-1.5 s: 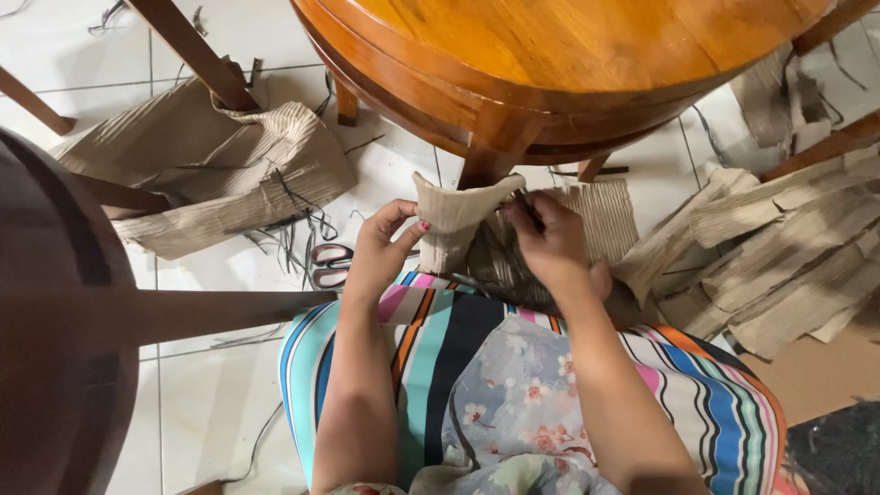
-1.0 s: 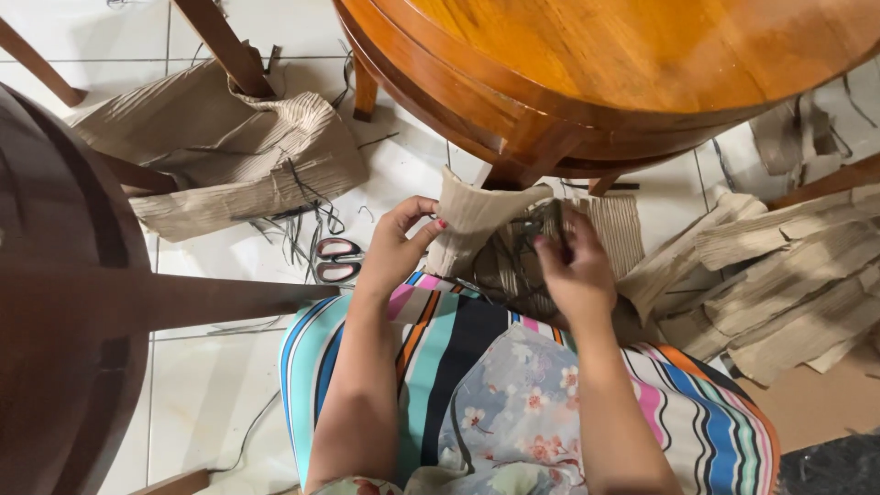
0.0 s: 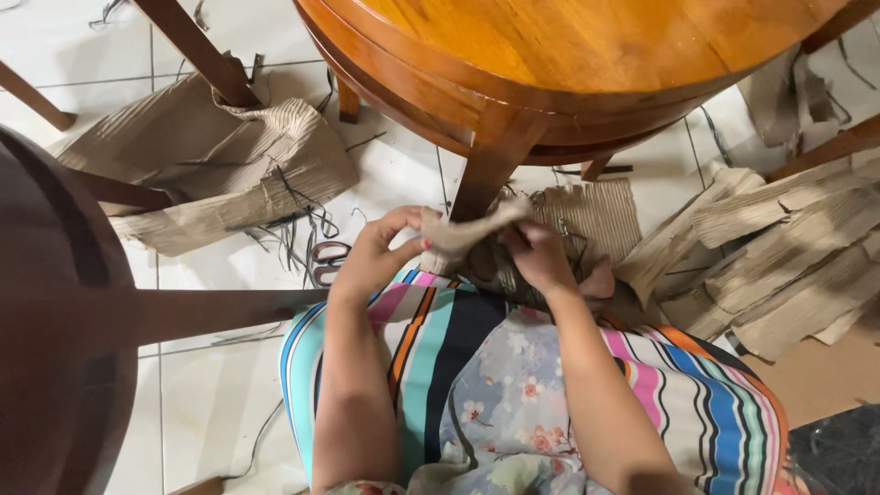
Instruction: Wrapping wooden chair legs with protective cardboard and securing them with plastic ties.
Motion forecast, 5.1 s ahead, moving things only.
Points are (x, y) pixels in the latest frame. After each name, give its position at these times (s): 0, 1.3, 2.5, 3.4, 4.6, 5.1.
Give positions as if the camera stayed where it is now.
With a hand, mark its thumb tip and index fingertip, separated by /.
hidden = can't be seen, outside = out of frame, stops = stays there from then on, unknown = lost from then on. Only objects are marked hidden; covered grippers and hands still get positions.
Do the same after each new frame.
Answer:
corrugated cardboard wrap: (463, 235) (479, 200) (475, 198) (460, 209) (490, 185) (486, 177)
black plastic tie: (521, 237) (527, 208) (510, 207) (426, 179) (523, 204) (512, 206)
left hand: (434, 242)/(430, 231) (458, 198)/(450, 194) (465, 197)/(461, 160) (357, 202)/(373, 209) (482, 191)/(488, 194) (495, 196)/(502, 204)
right hand: (502, 226)/(505, 239) (513, 222)/(527, 181) (462, 199)/(518, 148) (458, 182)/(512, 154) (518, 190)/(528, 181) (524, 232)/(528, 226)

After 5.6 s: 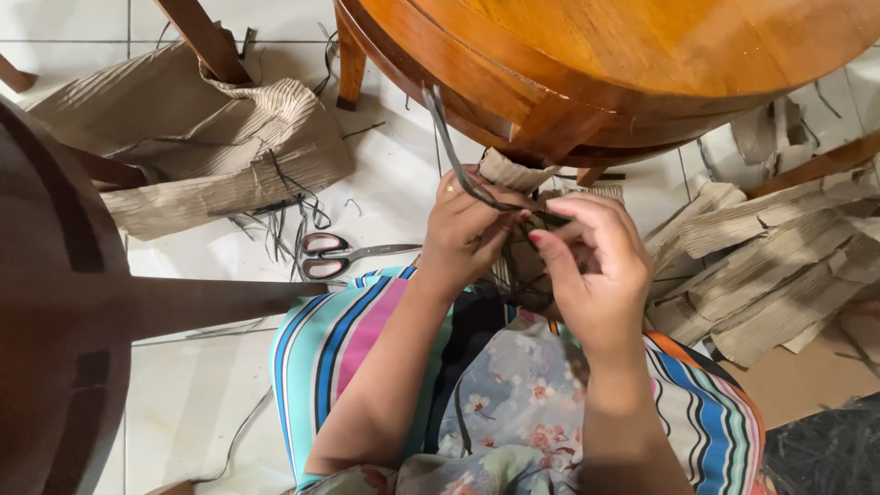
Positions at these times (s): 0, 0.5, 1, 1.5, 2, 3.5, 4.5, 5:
black plastic tie: (520, 210) (503, 202) (507, 202) (499, 195) (500, 211) (518, 217) (497, 186) (480, 185)
left hand: (533, 207)/(536, 208) (521, 201)/(522, 192) (509, 225)/(484, 178) (503, 219)/(496, 208) (487, 238)/(494, 244) (483, 258)/(496, 235) (452, 169)/(470, 172) (478, 195)/(475, 186)
right hand: (541, 225)/(556, 206) (536, 199)/(525, 210) (520, 208)/(517, 213) (509, 216)/(512, 206) (515, 211)/(522, 211) (555, 212)/(548, 221) (518, 195)/(527, 210) (512, 189)/(527, 206)

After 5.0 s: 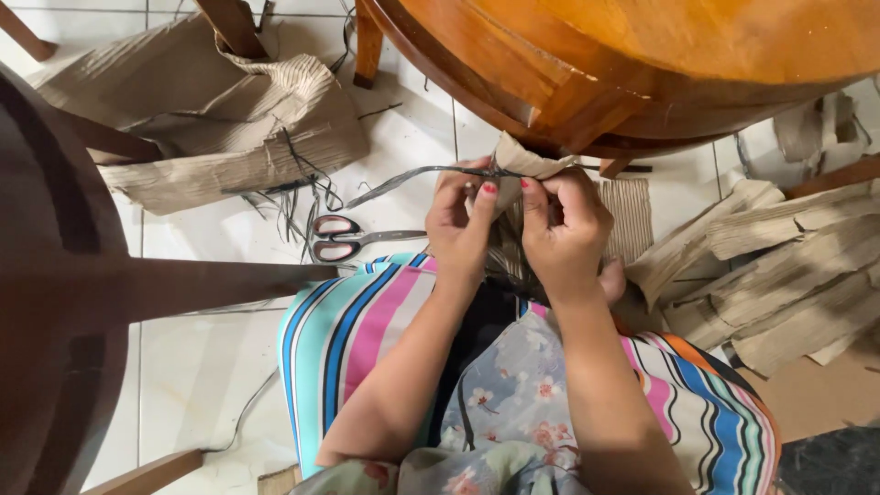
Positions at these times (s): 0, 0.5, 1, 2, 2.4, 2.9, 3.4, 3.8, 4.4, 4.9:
black plastic tie: (495, 172) (540, 186) (512, 181) (518, 181) (517, 186) (512, 184) (518, 187) (508, 183) stops
black plastic tie: hidden hidden hidden hidden hidden hidden hidden (483, 264) (603, 198) (571, 190)
left hand: (493, 182)/(490, 173) (527, 185)/(520, 175) (523, 191)/(509, 199) (506, 222)/(520, 176) (506, 205)/(477, 154) (479, 167)/(471, 188) (451, 207)/(438, 202) (451, 262)/(452, 250) (445, 177)/(448, 144) (467, 162)/(478, 158)
right hand: (529, 178)/(544, 197) (549, 205)/(550, 223) (534, 195)/(542, 180) (526, 195)/(527, 189) (520, 199)/(516, 195) (525, 206)/(528, 199) (560, 255)/(558, 225) (507, 267)/(510, 266) (577, 180)/(579, 165) (551, 178)/(551, 178)

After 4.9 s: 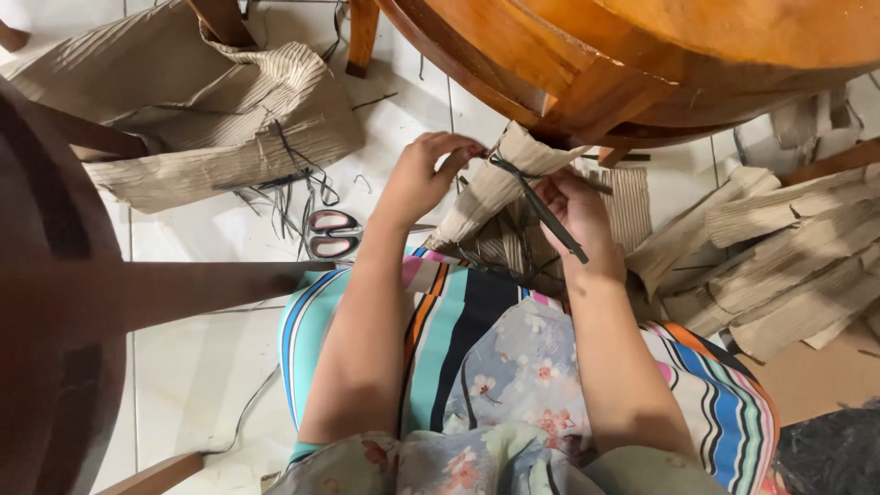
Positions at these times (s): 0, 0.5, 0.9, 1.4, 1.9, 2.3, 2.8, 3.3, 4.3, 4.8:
black plastic tie: (577, 179) (548, 250) (511, 253) (496, 224) (492, 215) (483, 219) (485, 207) (487, 235) (477, 222) (472, 213)
left hand: (473, 152)/(484, 148) (465, 245)/(461, 248) (490, 239)/(510, 227) (490, 225)/(495, 212) (482, 207)/(484, 198) (490, 232)/(495, 233) (461, 213)/(469, 219) (468, 218)/(479, 209) (452, 212)/(466, 231) (432, 178)/(445, 204)
right hand: (555, 168)/(556, 167) (530, 238)/(533, 230) (497, 259)/(493, 253) (505, 229)/(500, 232) (495, 240)/(483, 230) (493, 241)/(491, 228) (508, 229)/(505, 219) (501, 237)/(497, 227) (516, 245)/(510, 262) (485, 258)/(486, 257)

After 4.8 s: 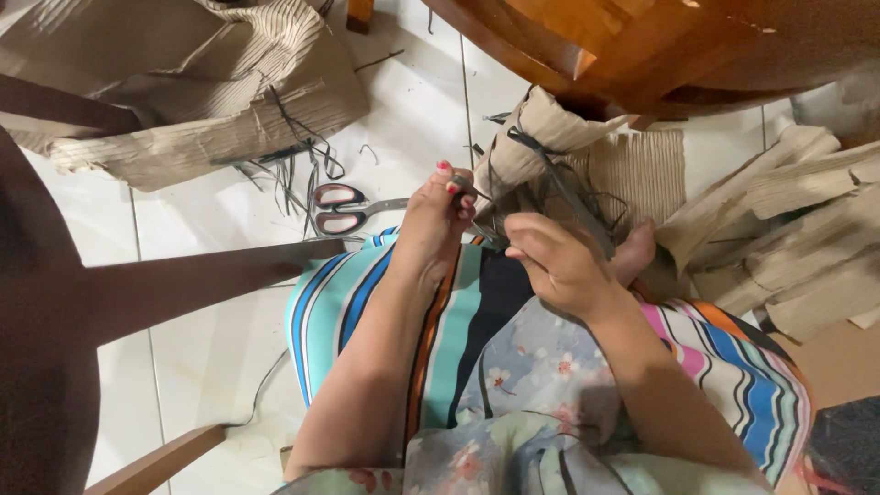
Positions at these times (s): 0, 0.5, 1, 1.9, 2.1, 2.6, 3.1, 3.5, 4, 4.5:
black plastic tie: (485, 195) (488, 168) (489, 171) (522, 196) (507, 196) (496, 173) (492, 172) (509, 201) (505, 183) (503, 181)
left hand: (441, 156)/(456, 185) (413, 146)/(427, 163) (486, 196)/(473, 171) (509, 181)/(516, 183) (506, 188)/(511, 185) (503, 189)/(504, 193) (489, 176)/(494, 180) (493, 203)/(500, 183) (497, 201)/(486, 171) (494, 191)/(477, 174)
right hand: (500, 245)/(501, 243) (539, 186)/(549, 205) (515, 181)/(522, 188) (522, 229)/(517, 233) (504, 214)/(490, 206) (507, 186)/(497, 180) (505, 190)/(506, 189) (516, 181)/(520, 186) (507, 189)/(507, 194) (510, 199)/(516, 190)

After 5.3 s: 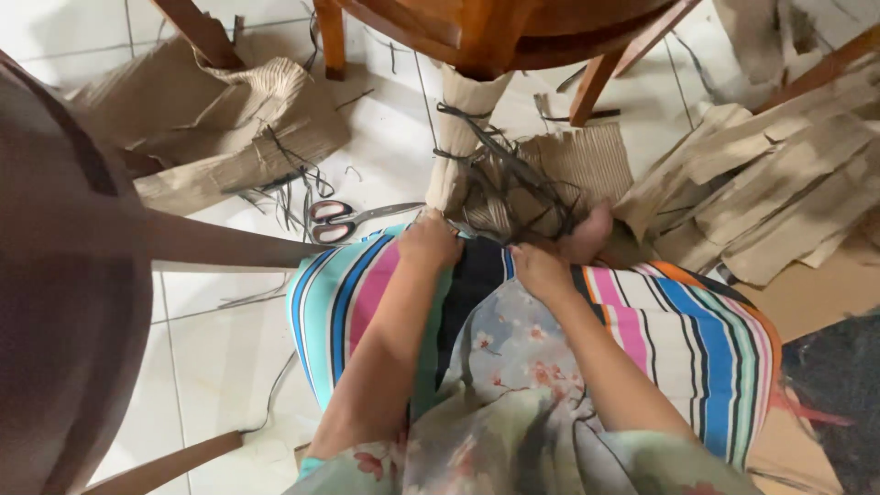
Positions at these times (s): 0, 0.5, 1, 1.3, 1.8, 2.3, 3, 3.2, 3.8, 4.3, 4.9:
black plastic tie: hidden hidden hidden (493, 248) (501, 243) (493, 217) (511, 236) (494, 219) (468, 203) (459, 201) (491, 193)
left hand: (461, 237)/(439, 225) (402, 333)/(384, 332) (434, 321)/(409, 313) (460, 301)/(457, 303) (471, 241)/(475, 237) (495, 213)/(493, 202) (488, 228)/(476, 197) (488, 227)/(474, 192) (409, 183)/(412, 180) (473, 205)/(476, 215) (476, 247)/(445, 218)
right hand: (512, 241)/(513, 246) (442, 349)/(423, 275) (468, 333)/(489, 336) (493, 268)/(493, 274) (511, 226)/(509, 216) (499, 238)/(502, 234) (530, 244)/(533, 230) (506, 241)/(498, 220) (559, 221)/(560, 219) (467, 226)/(474, 189) (499, 152)/(490, 204)

